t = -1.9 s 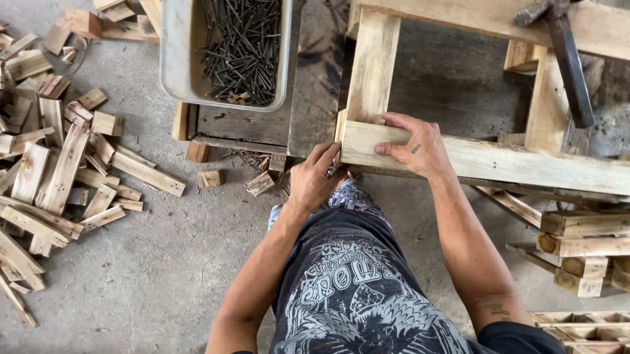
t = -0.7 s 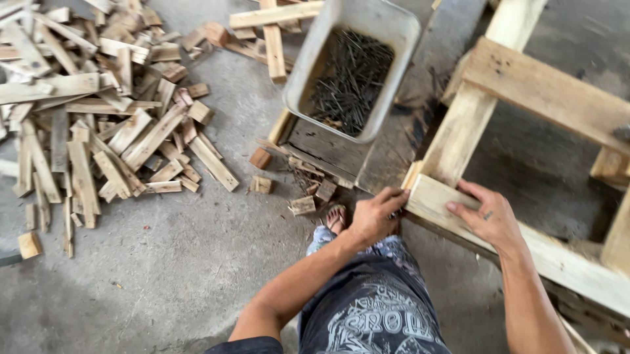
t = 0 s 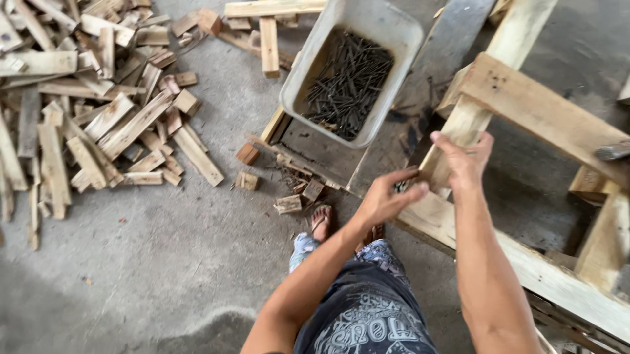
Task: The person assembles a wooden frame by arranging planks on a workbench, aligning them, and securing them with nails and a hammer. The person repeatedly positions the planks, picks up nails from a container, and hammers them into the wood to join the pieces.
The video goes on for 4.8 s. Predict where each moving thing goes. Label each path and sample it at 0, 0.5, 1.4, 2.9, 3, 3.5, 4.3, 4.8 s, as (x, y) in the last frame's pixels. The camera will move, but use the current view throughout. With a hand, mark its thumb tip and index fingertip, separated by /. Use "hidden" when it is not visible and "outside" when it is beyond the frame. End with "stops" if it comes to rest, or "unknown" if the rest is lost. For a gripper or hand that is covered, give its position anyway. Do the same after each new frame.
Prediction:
long pale wooden plank: (527, 265) (543, 276) (566, 293) (561, 291) (548, 281) (535, 275) (522, 265) (527, 269)
handful of nails: (402, 186) (404, 196) (363, 209) (363, 212) (370, 220) (379, 221) (356, 212) (371, 215)
left hand: (422, 192)/(414, 172) (424, 205)/(418, 173) (386, 209)/(379, 189) (383, 213)/(383, 192) (387, 224)/(388, 195) (391, 220)/(399, 198) (374, 210)/(378, 207) (393, 222)/(393, 203)
right hand: (434, 129)/(474, 121) (433, 134)/(473, 123) (432, 127)/(491, 119) (427, 185)/(448, 161) (422, 195)/(447, 168) (424, 203)/(455, 176) (439, 202)/(464, 176) (439, 203)/(464, 178)

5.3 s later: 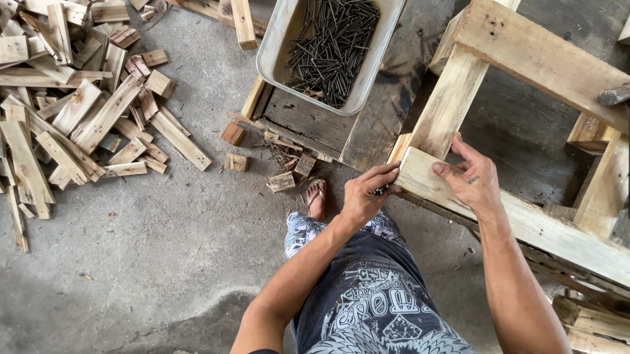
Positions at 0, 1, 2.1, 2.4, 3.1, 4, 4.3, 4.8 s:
claw hammer: (615, 95) (615, 95) (615, 95) (615, 95) (615, 95) (615, 95) (615, 95) (595, 134)
long pale wooden plank: (527, 221) (537, 227) (527, 224) (522, 224) (530, 223) (541, 232) (538, 232) (507, 218)
handful of nails: (378, 190) (341, 200) (345, 175) (344, 187) (366, 174) (381, 169) (385, 169) (389, 171)
left hand: (400, 187)/(397, 171) (344, 177)/(349, 177) (343, 165)/(343, 154) (344, 179)/(340, 167) (376, 166)/(369, 161) (386, 158)/(382, 156) stops
right hand: (432, 166)/(457, 136) (427, 167)/(451, 138) (407, 162)/(430, 128) (408, 163)/(418, 129) (407, 163)/(418, 129) (405, 167)/(415, 132) (413, 174)/(417, 132) (563, 144)/(603, 118)

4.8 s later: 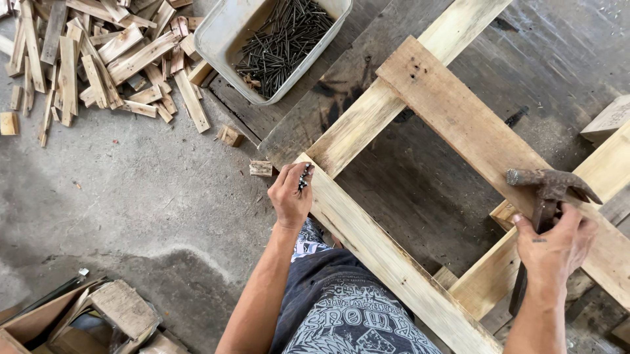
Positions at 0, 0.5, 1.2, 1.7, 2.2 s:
claw hammer: (540, 224) (502, 210) (368, 190) (396, 195) (409, 249)
handful of nails: (304, 178) (315, 175) (318, 174) (319, 175) (323, 134)
left hand: (310, 169)/(305, 163) (314, 177)/(312, 161) (318, 179)/(317, 162) (318, 178)/(317, 161) (336, 135)/(333, 133)
right hand: (515, 225)/(563, 213) (480, 230)/(483, 208) (379, 204)/(387, 181) (396, 203)/(402, 186) (401, 264)/(411, 255)

